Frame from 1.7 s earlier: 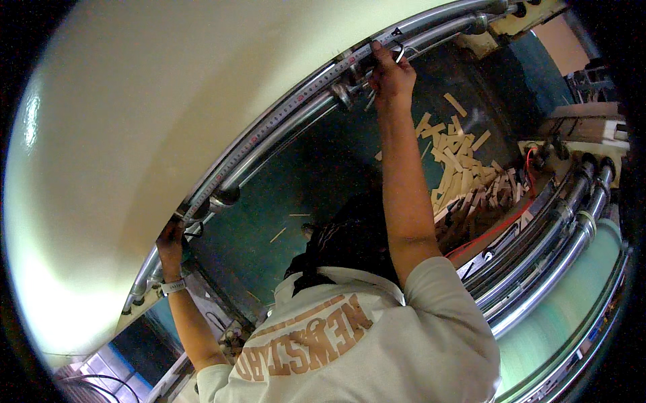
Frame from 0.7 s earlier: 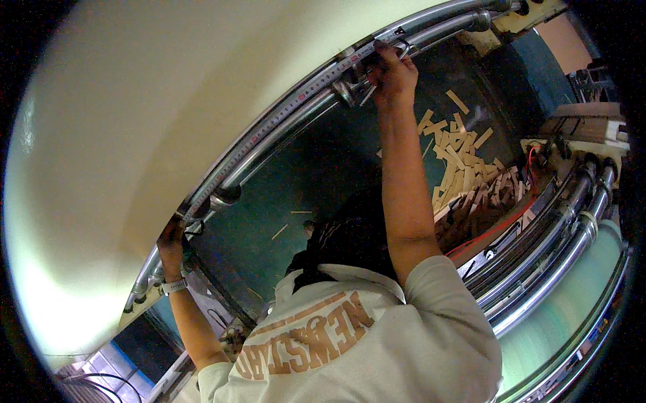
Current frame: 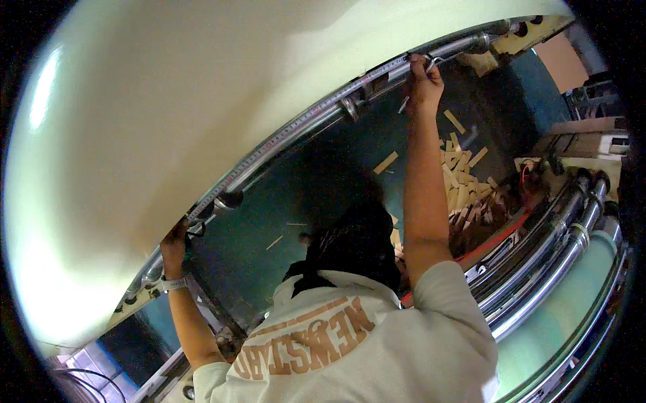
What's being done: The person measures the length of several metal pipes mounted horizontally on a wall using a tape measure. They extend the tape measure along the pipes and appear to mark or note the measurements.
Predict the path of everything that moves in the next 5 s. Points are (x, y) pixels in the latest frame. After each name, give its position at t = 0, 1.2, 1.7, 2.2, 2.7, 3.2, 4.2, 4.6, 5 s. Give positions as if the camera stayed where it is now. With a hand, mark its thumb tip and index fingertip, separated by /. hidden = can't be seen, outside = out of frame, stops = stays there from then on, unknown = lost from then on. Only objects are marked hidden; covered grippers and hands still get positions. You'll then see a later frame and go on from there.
green tape measure with white blade: (290, 128) (297, 191) (319, 201) (278, 154) (267, 150) (264, 155) (259, 158) (256, 142) (252, 142)
metal T-handle wrench: (419, 83) (421, 97) (430, 103) (390, 95) (382, 96) (383, 96) (395, 87) (405, 80) (401, 80)
left hand: (180, 226)/(178, 218) (232, 286)/(229, 274) (250, 299)/(247, 282) (213, 234)/(210, 227) (199, 219)/(199, 219) (196, 223)/(195, 223) (194, 216)/(192, 210) (193, 211)/(192, 208) (190, 207)/(190, 203)
right hand: (415, 57)/(417, 59) (414, 71)/(420, 74) (424, 75)/(427, 76) (380, 73)/(382, 77) (374, 77)/(377, 81) (375, 75)/(379, 79) (389, 68)/(394, 68) (399, 56)/(403, 58) (393, 54)/(399, 58)

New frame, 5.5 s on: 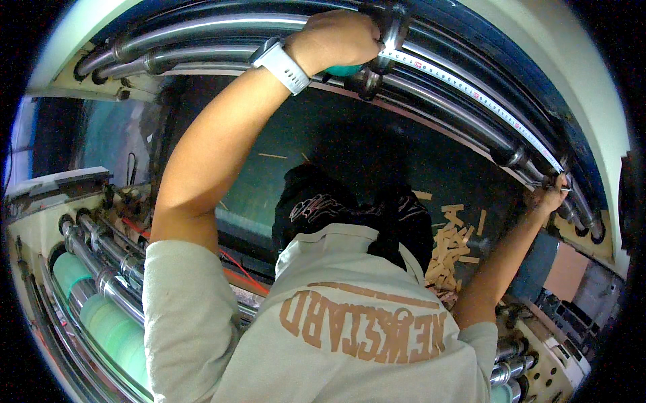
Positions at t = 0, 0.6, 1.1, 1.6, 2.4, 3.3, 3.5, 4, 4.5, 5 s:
green tape measure with white blade: (476, 96) (483, 110) (480, 109) (485, 112) (476, 108) (480, 100) (480, 100) (479, 100) (481, 109) (481, 115)
metal T-handle wrench: (549, 186) (530, 189) (515, 180) (539, 185) (544, 190) (547, 188) (547, 189) (547, 188) (523, 189) (513, 179)
left hand: (381, 45)/(370, 41) (357, 48)/(348, 40) (352, 47)/(341, 41) (354, 47)/(337, 46) (367, 57)/(358, 51) (386, 51)/(374, 47) (386, 50)/(372, 46) (384, 48)/(369, 45) (366, 54)/(355, 47) (363, 56)/(352, 51)
right hand: (562, 173)/(561, 176) (550, 180)/(546, 184) (545, 175)/(537, 172) (551, 172)/(548, 176) (559, 179)/(555, 181) (564, 177)/(560, 177) (564, 177)/(560, 179) (564, 175)/(562, 174) (550, 184)/(542, 182) (545, 175)/(533, 164)

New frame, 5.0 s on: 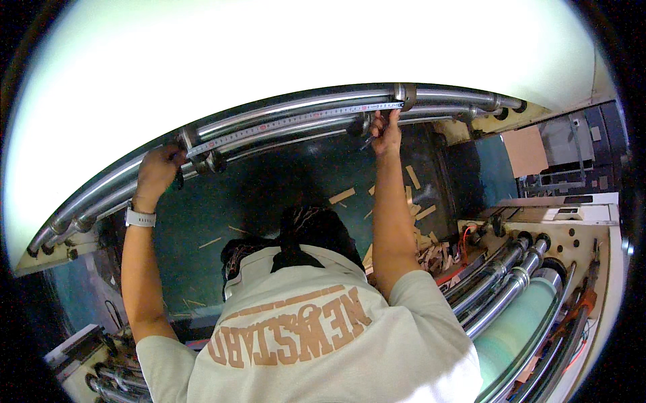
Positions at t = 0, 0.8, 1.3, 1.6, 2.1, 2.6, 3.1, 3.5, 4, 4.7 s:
green tape measure with white blade: (293, 120) (290, 121) (291, 119) (292, 119) (289, 117) (286, 116) (288, 107) stops
metal T-handle wrench: (374, 136) (372, 139) (371, 137) (371, 138) (404, 122) (415, 116) (415, 119) (418, 117) (417, 118) (430, 114)
left hand: (183, 154)/(178, 153) (182, 154)/(177, 154) (182, 153)/(176, 156) (181, 154)/(176, 156) (181, 155)/(175, 155) (183, 153)/(182, 150) (192, 143)/(189, 141) (193, 138)/(186, 139) (190, 140)/(182, 141) (189, 143)/(182, 141)
right hand: (399, 109)/(385, 109) (399, 111)/(384, 111) (397, 109)/(383, 110) (397, 109)/(383, 110) (406, 100)/(407, 106) (412, 102)/(412, 99) (422, 95)/(422, 98) (423, 96)/(423, 98) (423, 95)/(423, 98) (418, 109)/(425, 97)

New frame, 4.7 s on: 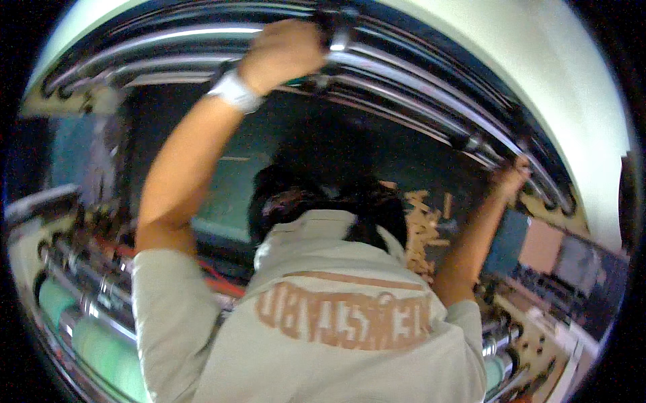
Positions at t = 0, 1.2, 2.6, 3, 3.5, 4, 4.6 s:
metal T-handle wrench: (511, 169) (503, 167) (507, 168) (508, 166) (498, 169) (475, 169) (474, 170)
left hand: (325, 50)/(312, 43) (310, 51)/(300, 45) (331, 46)/(313, 41) (329, 44)/(313, 40) (318, 46)/(306, 42) (315, 47)/(299, 43) (317, 46)/(298, 44)
right hand: (505, 159)/(515, 154) (514, 153)/(513, 157) (521, 153)/(518, 156) (523, 153)/(519, 154) (519, 157)/(515, 160) (510, 156)/(493, 145) (508, 157)/(493, 150)

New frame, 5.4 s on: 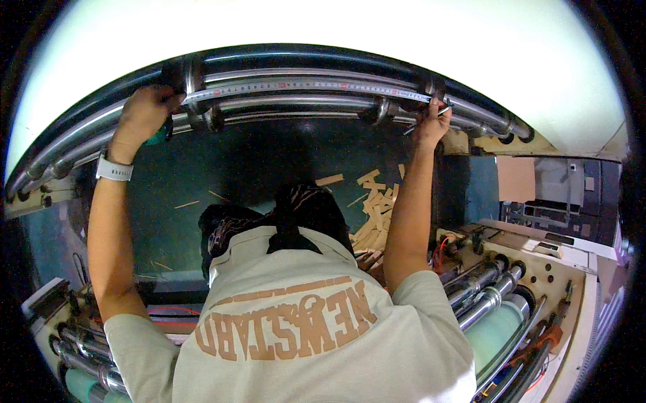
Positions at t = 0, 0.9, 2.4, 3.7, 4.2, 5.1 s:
left hand: (181, 96)/(170, 100) (190, 92)/(184, 91) (193, 89)/(186, 88) stops
right hand: (435, 99)/(435, 104) (444, 101)/(443, 104) (445, 99)/(445, 100) (451, 100)/(449, 104) stops

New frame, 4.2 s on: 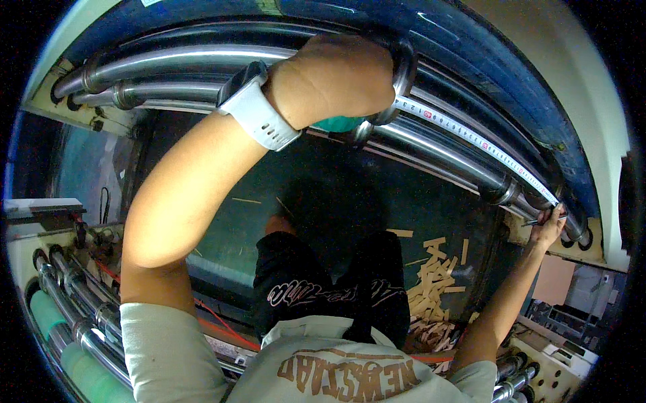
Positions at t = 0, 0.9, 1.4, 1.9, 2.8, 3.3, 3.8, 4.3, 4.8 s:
green tape measure with white blade: (482, 143) (478, 140) (468, 137) (479, 146) (480, 146) (475, 143) (482, 147) stops
metal T-handle wrench: (545, 220) (543, 220) (549, 224) (504, 222) (503, 218) (505, 227) (538, 218) stops
left hand: (388, 89)/(362, 78) (384, 87)/(361, 81) (371, 86)/(354, 78) (356, 85)/(336, 81) (354, 86)/(330, 83) stops
right hand: (561, 204)/(557, 208) (561, 204)/(558, 207) (559, 207)/(554, 209) (541, 208)/(525, 199) (539, 206)/(525, 197) (542, 214)/(531, 211) (551, 203)/(549, 205) stops

